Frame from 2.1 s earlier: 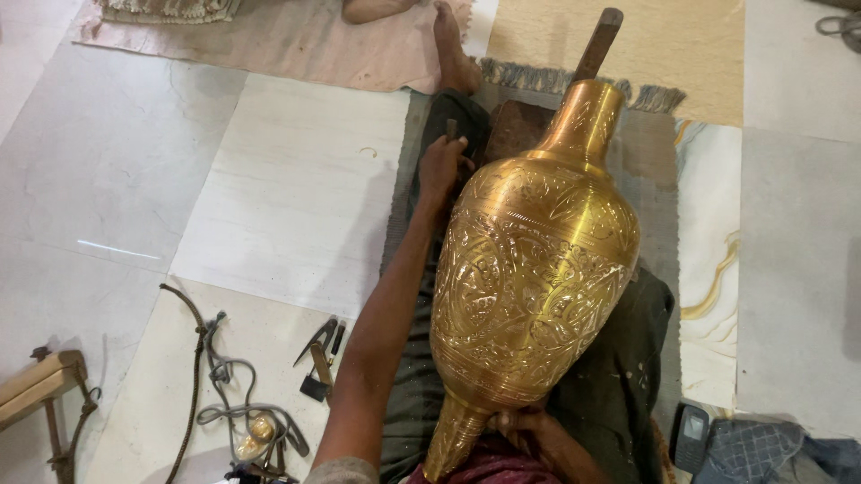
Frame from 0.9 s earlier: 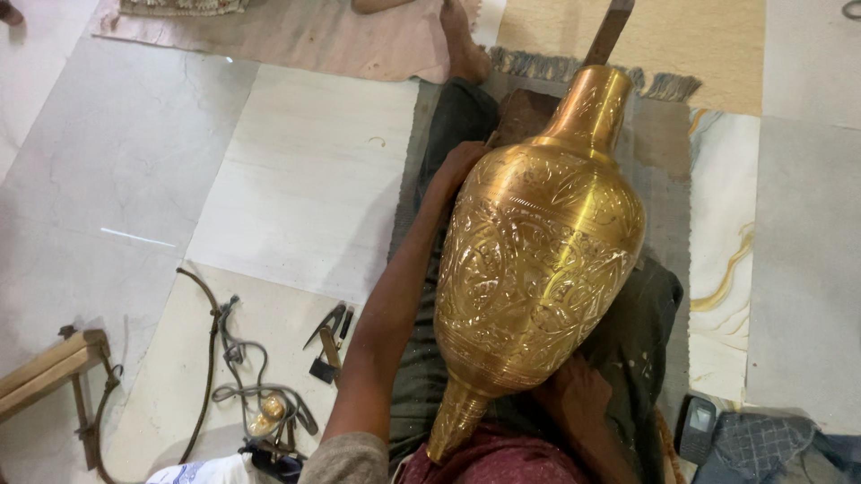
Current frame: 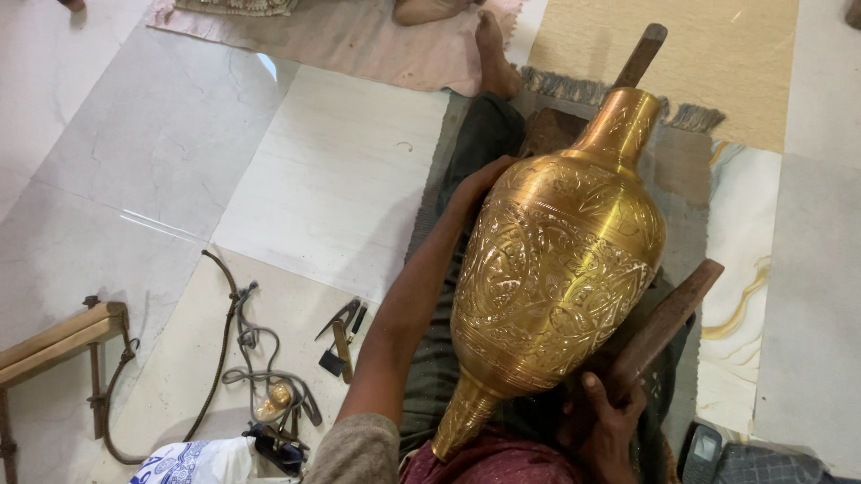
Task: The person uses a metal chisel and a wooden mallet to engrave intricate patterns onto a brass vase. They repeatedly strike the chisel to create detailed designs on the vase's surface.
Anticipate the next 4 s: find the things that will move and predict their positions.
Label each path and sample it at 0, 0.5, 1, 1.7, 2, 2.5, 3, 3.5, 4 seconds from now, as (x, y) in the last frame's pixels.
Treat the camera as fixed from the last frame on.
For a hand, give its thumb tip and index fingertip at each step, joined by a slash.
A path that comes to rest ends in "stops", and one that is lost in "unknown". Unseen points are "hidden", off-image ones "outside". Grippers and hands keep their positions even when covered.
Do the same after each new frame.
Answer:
engraved brass vase: (558, 269) (556, 270) (555, 277) (555, 275) (555, 275) (557, 283) (561, 275) (568, 287) (637, 336)
wooden mallet stick: (659, 332) (658, 326) (649, 325) (707, 302) (688, 299) (698, 320) stops
small metal chisel: hidden hidden (519, 148) (476, 145) (414, 261) hidden hidden hidden hidden
left hand: (532, 170)/(549, 156) (531, 152)/(550, 157) (518, 170)/(528, 162) (491, 155)/(486, 162) (435, 261)/(429, 277) (486, 434)/(447, 385) (491, 428)/(463, 390) (485, 429)/(463, 392) (480, 443)/(469, 398)
right hand: (588, 372)/(590, 363) (574, 366)/(593, 357) (574, 365)/(589, 349) (675, 355)/(709, 340) (690, 327)/(690, 314) (630, 79)/(647, 57) (612, 94)/(619, 97) (648, 72)/(650, 78) outside

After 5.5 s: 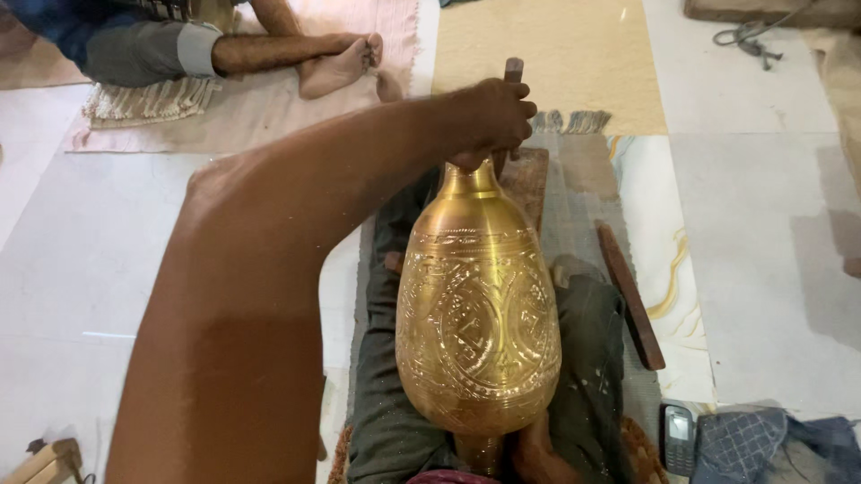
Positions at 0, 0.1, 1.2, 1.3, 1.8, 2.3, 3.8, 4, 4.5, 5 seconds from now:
engraved brass vase: (479, 302) (469, 291) (431, 274) stops
wooden mallet stick: (630, 297) (630, 297) (630, 297) (624, 295) (647, 301) (464, 267) (385, 310) (384, 303) (394, 315) (336, 243)
small metal chisel: hidden hidden (339, 339) (341, 336) (400, 307) (404, 338) (431, 353) (430, 352) (423, 352) (415, 352)
left hand: (461, 155)/(489, 150) (439, 173)/(478, 170) (340, 360)/(341, 316) (346, 352)/(348, 320) (421, 332)/(414, 297) (425, 353)/(403, 323) (428, 356)/(427, 327) (429, 355)/(435, 336) (430, 356)/(436, 341) (423, 360)/(406, 332)
right hand: (512, 386)/(489, 385) (512, 390)/(488, 387) (633, 374)/(623, 365) (647, 355)/(662, 349) (663, 351)/(677, 333) (535, 343)/(527, 317) (485, 311)/(470, 284) (488, 303)/(467, 278) (492, 318)/(474, 276) (450, 299)/(450, 274)

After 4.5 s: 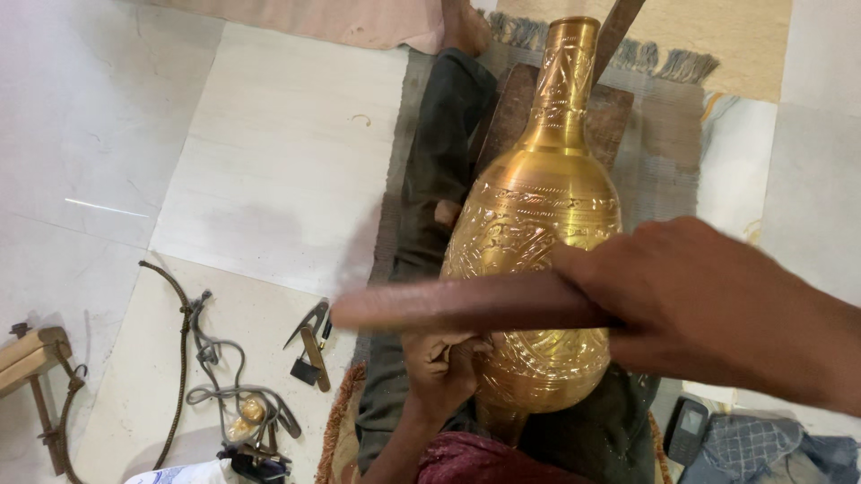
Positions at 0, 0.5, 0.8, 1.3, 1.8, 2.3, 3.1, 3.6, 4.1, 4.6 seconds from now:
wooden mallet stick: (478, 304) (420, 200) (399, 238) (401, 249) (435, 235) (433, 221) (429, 270) (465, 282) (474, 304) (487, 305)
small metal chisel: (468, 322) (459, 320) (463, 320) (472, 319) (479, 328) (466, 323) (480, 325) (478, 329) (486, 344) hidden
left hand: (473, 324)/(485, 312) (466, 328)/(454, 296) (470, 326)/(471, 304) (472, 325)/(481, 308) (467, 337)/(482, 311) (468, 332)/(466, 301) (472, 335)/(486, 318) (469, 333)/(481, 311) (471, 343)/(482, 323) (472, 340)/(484, 321)
right hand: (584, 318)/(566, 258) (545, 291)/(543, 254) (560, 292)/(544, 249) (578, 318)/(560, 278) (600, 324)/(577, 278) (583, 313)/(567, 271) (574, 317)/(566, 276) (615, 324)/(596, 279) (592, 325)/(578, 279) (619, 348)/(606, 298)

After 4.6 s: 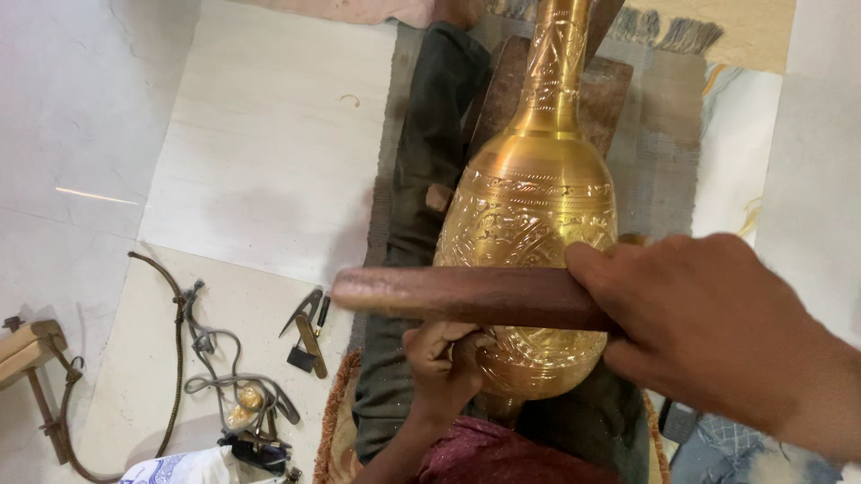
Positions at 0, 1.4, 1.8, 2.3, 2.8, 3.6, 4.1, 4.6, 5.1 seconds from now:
wooden mallet stick: (482, 296) (396, 249) (431, 272) (443, 275) (374, 208) (405, 248) (386, 232) (437, 277) (466, 227)
small metal chisel: hidden (448, 299) (463, 310) (464, 316) (443, 301) (460, 309) (456, 310) (461, 316) (439, 293)
left hand: (470, 329)/(481, 310) (458, 313)/(459, 290) (461, 313)/(460, 295) (458, 317)/(467, 303) (456, 315)/(466, 303) (462, 314)/(472, 306) (462, 318)/(470, 300) (467, 316)/(463, 309) (455, 307)/(448, 282)
right hand: (618, 335)/(604, 285) (526, 257)/(507, 227) (530, 273)/(526, 240) (556, 271)/(537, 238) (540, 271)/(524, 242) (566, 292)/(539, 248) (565, 273)/(553, 237) (578, 310)/(555, 259) (564, 297)/(555, 255)

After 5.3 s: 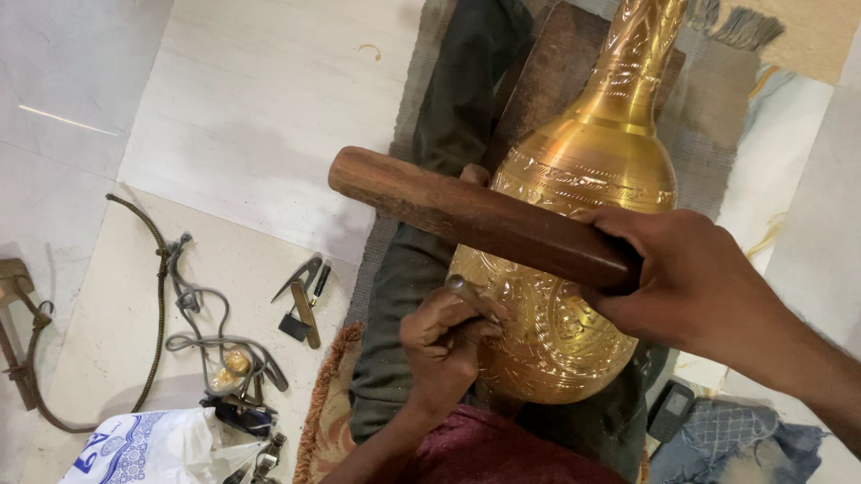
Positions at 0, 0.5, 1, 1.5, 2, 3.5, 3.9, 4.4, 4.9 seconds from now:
wooden mallet stick: (484, 221) (454, 247) (498, 286) (529, 181) (457, 164) (492, 162) (489, 225) (479, 222) (507, 146)
small metal chisel: (474, 298) (478, 305) (497, 325) (460, 264) (462, 274) (475, 282) (479, 282) (486, 292) (477, 286)
left hand: (477, 314)/(484, 283) (488, 314)/(498, 304) (487, 316)/(505, 308) (473, 295)/(464, 260) (473, 288)/(479, 278) (475, 287)/(488, 277) (476, 291)/(493, 291) (480, 295)/(495, 295) (480, 290)/(489, 276)
right hand: (588, 299)/(583, 253) (605, 306)/(598, 276) (643, 315)/(626, 266) (594, 318)/(602, 279) (562, 280)/(564, 234) (622, 309)/(612, 266) (624, 289)/(622, 245) (617, 303)/(635, 263) (621, 297)/(609, 243)

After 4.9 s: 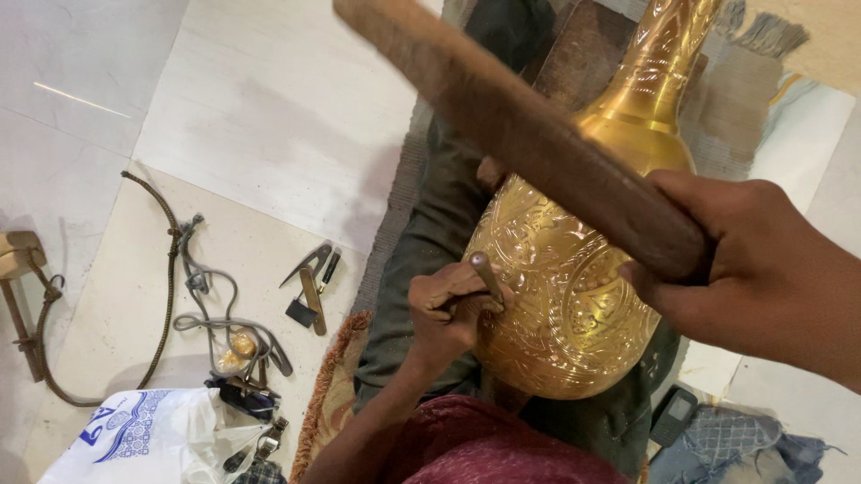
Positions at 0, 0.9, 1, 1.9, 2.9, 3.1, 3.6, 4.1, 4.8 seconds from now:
wooden mallet stick: (527, 138) (486, 210) (483, 139) (780, 163) (678, 280) (661, 285) (712, 294) (724, 256) (713, 166)
small metal chisel: (488, 278) (495, 284) (490, 280) (409, 228) (418, 166) (434, 177) (558, 178) (614, 222) (616, 219)
left hand: (491, 283)/(501, 270) (489, 292)/(505, 284) (488, 289)/(502, 277) (430, 256)/(413, 231) (435, 196)/(424, 164) (453, 207)/(439, 171) (536, 221)/(566, 177) (564, 248)/(604, 210) (560, 254)/(611, 204)
right hand: (635, 295)/(626, 241) (631, 298)/(629, 247) (599, 282)/(605, 230) (684, 282)/(714, 260) (644, 313)/(633, 283) (636, 318)/(625, 280) (627, 343)/(637, 337) (700, 339)/(734, 321) (760, 288)/(773, 253)

